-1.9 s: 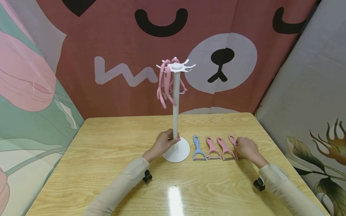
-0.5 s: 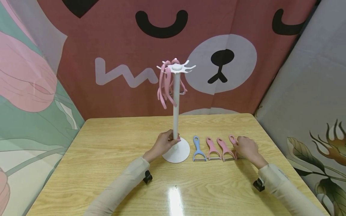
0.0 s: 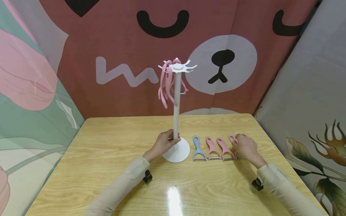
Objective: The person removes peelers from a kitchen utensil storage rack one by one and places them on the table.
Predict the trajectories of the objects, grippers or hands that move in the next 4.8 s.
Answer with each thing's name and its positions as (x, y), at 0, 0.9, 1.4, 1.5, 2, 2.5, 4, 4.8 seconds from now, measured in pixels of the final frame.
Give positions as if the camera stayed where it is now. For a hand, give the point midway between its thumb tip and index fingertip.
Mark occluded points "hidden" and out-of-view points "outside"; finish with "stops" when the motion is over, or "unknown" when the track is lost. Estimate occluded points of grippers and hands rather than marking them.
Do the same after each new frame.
left hand: (181, 138) (181, 138) (180, 138) (179, 138) (176, 139) (172, 138) (167, 132) (164, 128)
right hand: (235, 141) (229, 136) (223, 135) (222, 135) (212, 133) (206, 128) (181, 124) (175, 127)

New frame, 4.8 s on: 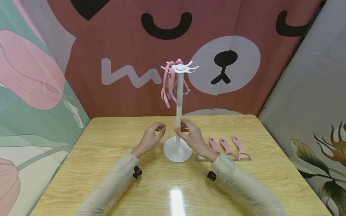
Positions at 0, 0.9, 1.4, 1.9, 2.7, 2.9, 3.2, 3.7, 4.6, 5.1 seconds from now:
left hand: (167, 128) (163, 119) (161, 110) (158, 101) (155, 91) (155, 90) (156, 87) (162, 84) (165, 85) (165, 84)

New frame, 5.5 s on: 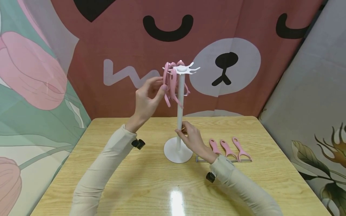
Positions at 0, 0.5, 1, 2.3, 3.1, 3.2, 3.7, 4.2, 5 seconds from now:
pink peeler: (164, 86) (162, 86) (160, 87) (157, 92) (155, 95) (155, 95) (153, 97) (151, 101) (150, 104)
left hand: (165, 83) (163, 82) (160, 82) (158, 88) (156, 91) (156, 91) (155, 94) (153, 98) (152, 101)

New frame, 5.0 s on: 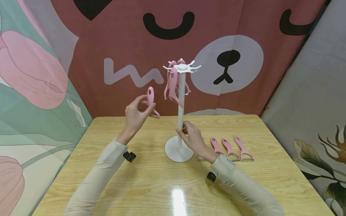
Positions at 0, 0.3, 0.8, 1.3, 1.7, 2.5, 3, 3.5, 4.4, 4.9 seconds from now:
pink peeler: (150, 103) (150, 106) (151, 109) (151, 113) (151, 117) (151, 123) (150, 128) (151, 133) (154, 144) (153, 146)
left hand: (153, 100) (153, 103) (152, 106) (153, 111) (153, 115) (152, 120) (151, 125) (152, 131) (155, 141) (154, 145)

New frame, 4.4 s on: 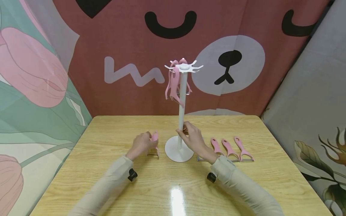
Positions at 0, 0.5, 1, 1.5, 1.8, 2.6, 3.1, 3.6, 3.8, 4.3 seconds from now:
left hand: (155, 141) (155, 145) (155, 147) (154, 148) (154, 149) (153, 144) (153, 139) (154, 137) (154, 136) (154, 132)

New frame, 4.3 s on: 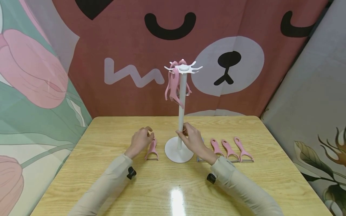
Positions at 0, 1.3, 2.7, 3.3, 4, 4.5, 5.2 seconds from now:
left hand: (154, 133) (156, 121) (157, 111) (157, 106) (158, 99) (157, 96) (159, 91)

